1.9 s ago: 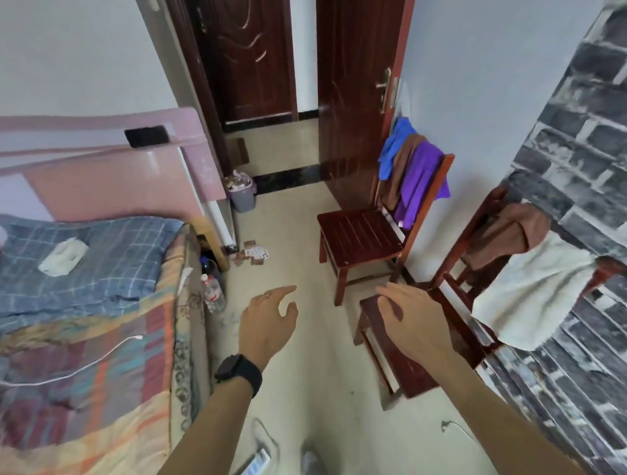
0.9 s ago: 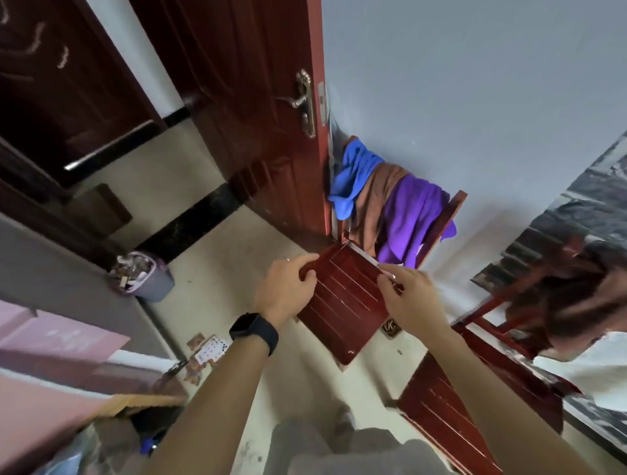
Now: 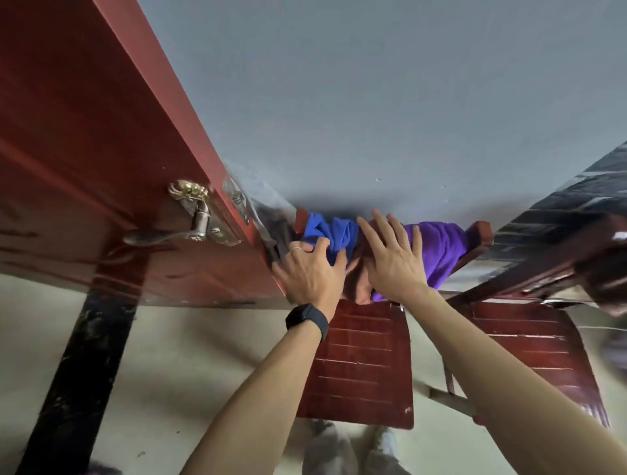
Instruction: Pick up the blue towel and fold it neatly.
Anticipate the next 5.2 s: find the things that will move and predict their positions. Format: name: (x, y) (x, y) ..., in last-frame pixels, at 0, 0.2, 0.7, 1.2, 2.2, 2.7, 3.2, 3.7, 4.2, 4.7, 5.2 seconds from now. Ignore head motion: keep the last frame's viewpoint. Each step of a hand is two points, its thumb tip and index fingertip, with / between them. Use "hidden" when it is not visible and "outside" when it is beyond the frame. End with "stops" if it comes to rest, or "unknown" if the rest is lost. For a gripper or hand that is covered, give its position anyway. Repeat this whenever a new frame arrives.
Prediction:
blue towel: (331, 235) (333, 244) (323, 253) (360, 174) (506, 397) (475, 402) (457, 388) (407, 400) (385, 427) (376, 359) (356, 377)
left hand: (345, 256)/(327, 255) (320, 244)/(318, 249) (334, 189)/(340, 203) outside (521, 365)/(506, 365) (396, 365)/(396, 378) (380, 366)/(375, 341) (315, 404)/(326, 391) (313, 390)/(315, 377) (301, 371)/(300, 364) (296, 443)/(295, 436)
right hand: (371, 258)/(364, 219) (371, 255)/(363, 219) (361, 255)/(362, 215) (457, 136)/(441, 127) (613, 416)/(589, 408) (617, 389)/(605, 384) (599, 389)/(615, 384) (540, 444)/(521, 418) (502, 415)/(490, 394) (476, 403)/(471, 386) (414, 466)/(411, 456)

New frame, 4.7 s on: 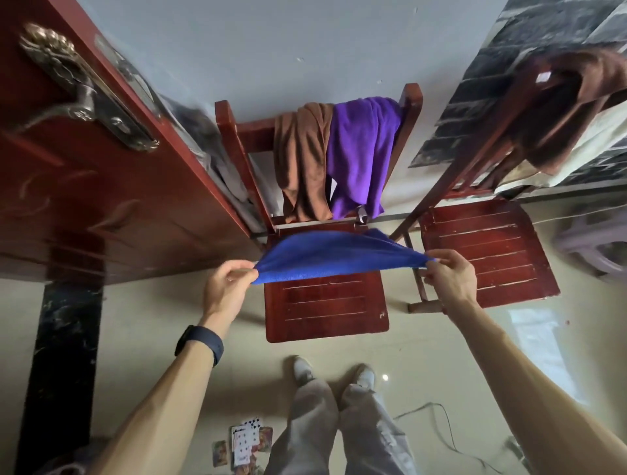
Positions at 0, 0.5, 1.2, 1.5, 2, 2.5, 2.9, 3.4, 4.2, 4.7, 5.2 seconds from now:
blue towel: (335, 256) (330, 296) (330, 292) (331, 293) (331, 294) (327, 299) (328, 299) (327, 297) (328, 296) (334, 306) (338, 295)
left hand: (257, 274)/(254, 267) (279, 362)/(277, 357) (288, 256)/(278, 253) (284, 259)/(284, 258) (288, 283)/(284, 283) (275, 287)/(270, 296) (274, 275)/(272, 275) (278, 274)/(277, 270) (275, 272)/(276, 266) (243, 303)/(244, 299) (221, 270)/(223, 268)
right hand: (431, 270)/(425, 256) (392, 358)/(388, 351) (370, 251)/(376, 248) (372, 255)/(376, 254) (378, 271)/(381, 273) (382, 275)/(381, 277) (375, 261)/(375, 263) (369, 265)/(369, 259) (381, 265)/(378, 259) (428, 298)/(429, 293) (457, 270)/(460, 265)

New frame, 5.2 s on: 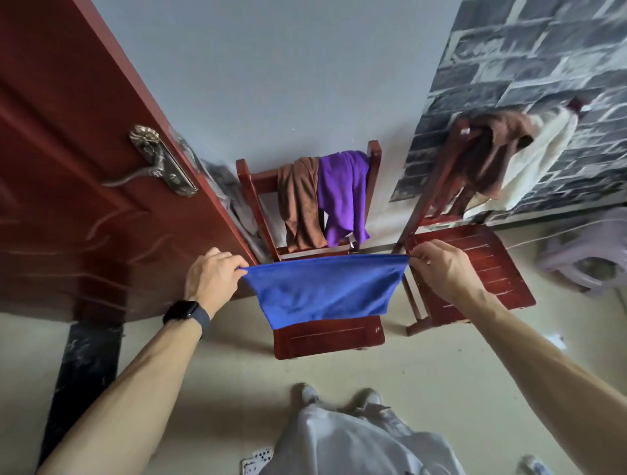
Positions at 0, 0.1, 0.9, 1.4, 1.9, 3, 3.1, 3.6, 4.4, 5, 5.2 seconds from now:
blue towel: (327, 288) (326, 298) (315, 262) (314, 257) (323, 325) (322, 313) (323, 312) (323, 311) (326, 310) (332, 298) (333, 299)
left hand: (242, 274)/(244, 272) (242, 271)/(243, 269) (252, 243)/(254, 242) (257, 276)/(258, 274) (272, 363)/(275, 363) (276, 295)/(273, 299) (277, 294)/(273, 295) (276, 292)/(274, 292) (311, 306)/(299, 290) (332, 310)/(322, 297) (337, 341)/(327, 348)
right hand: (412, 264)/(414, 261) (412, 270)/(414, 267) (391, 233)/(393, 231) (385, 261)/(386, 257) (389, 364)/(389, 362) (364, 285)/(367, 288) (364, 285)/(366, 288) (365, 281)/(364, 284) (347, 298)/(354, 284) (357, 325)/(367, 332) (365, 317)/(368, 325)

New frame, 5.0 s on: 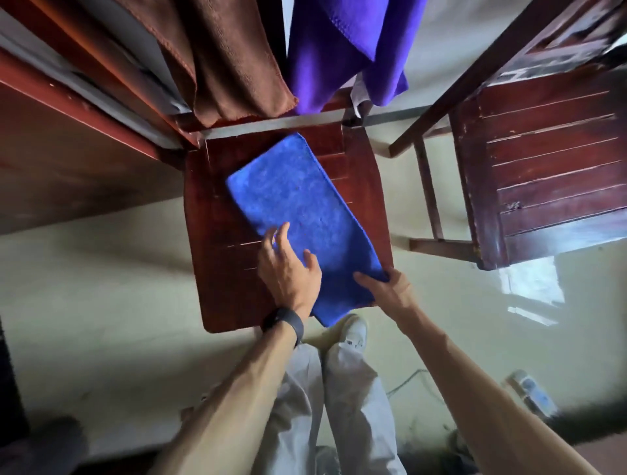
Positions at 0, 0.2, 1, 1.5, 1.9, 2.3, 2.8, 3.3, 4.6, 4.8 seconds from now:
blue towel: (308, 225) (310, 228) (315, 292) (306, 263) (305, 252) (306, 247) stops
left hand: (307, 253)/(288, 227) (314, 304)/(297, 310) (290, 367)/(271, 375) (256, 302)/(272, 289) (262, 224)/(258, 244) (256, 210)/(257, 227) (271, 214)/(267, 204) (271, 204)/(273, 207) (273, 229)/(272, 235) (278, 231)/(272, 234)
right hand: (353, 275)/(367, 279) (369, 267)/(372, 275) (375, 356)/(379, 346) (351, 279)/(348, 276) (344, 211)/(345, 217) (345, 197)/(348, 212) (336, 201)/(343, 195) (338, 196)/(338, 200) (333, 231)/(349, 229) (336, 233)/(342, 229)

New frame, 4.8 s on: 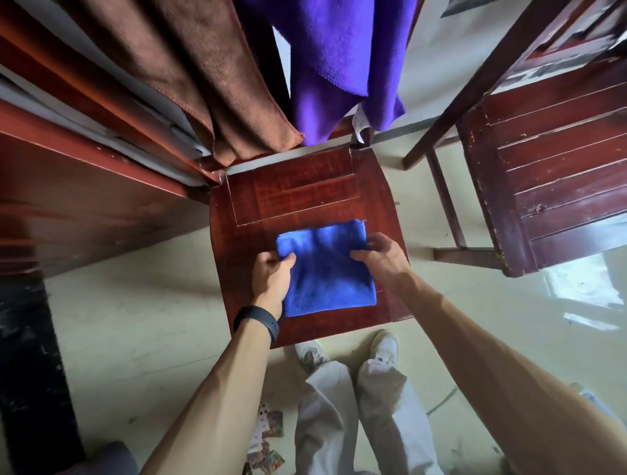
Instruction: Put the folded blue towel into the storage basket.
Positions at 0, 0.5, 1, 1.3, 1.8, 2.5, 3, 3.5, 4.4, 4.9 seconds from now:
blue towel: (326, 267) outside hidden hidden hidden hidden hidden outside outside outside
left hand: (296, 255)/(291, 258) (462, 275)/(462, 260) unknown
right hand: (350, 252)/(357, 247) (622, 321)/(618, 308) unknown

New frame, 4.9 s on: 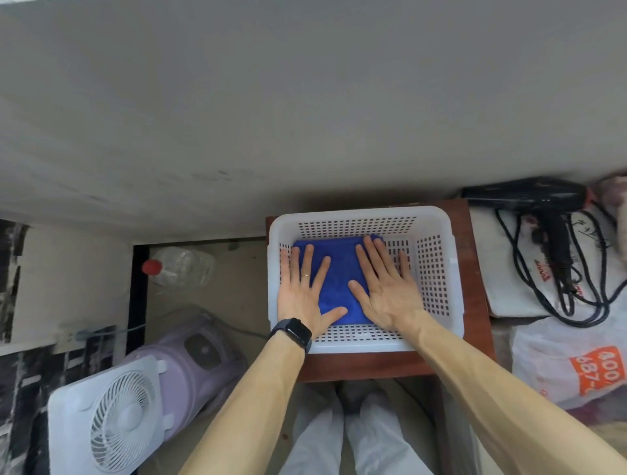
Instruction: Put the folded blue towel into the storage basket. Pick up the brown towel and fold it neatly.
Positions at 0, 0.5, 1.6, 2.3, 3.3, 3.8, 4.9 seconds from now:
blue towel: (339, 279) (335, 280) outside hidden hidden hidden hidden
left hand: (349, 303)/(325, 252) (343, 297)/(320, 249) outside unknown
right hand: (353, 280)/(362, 245) (348, 277)/(359, 242) outside unknown

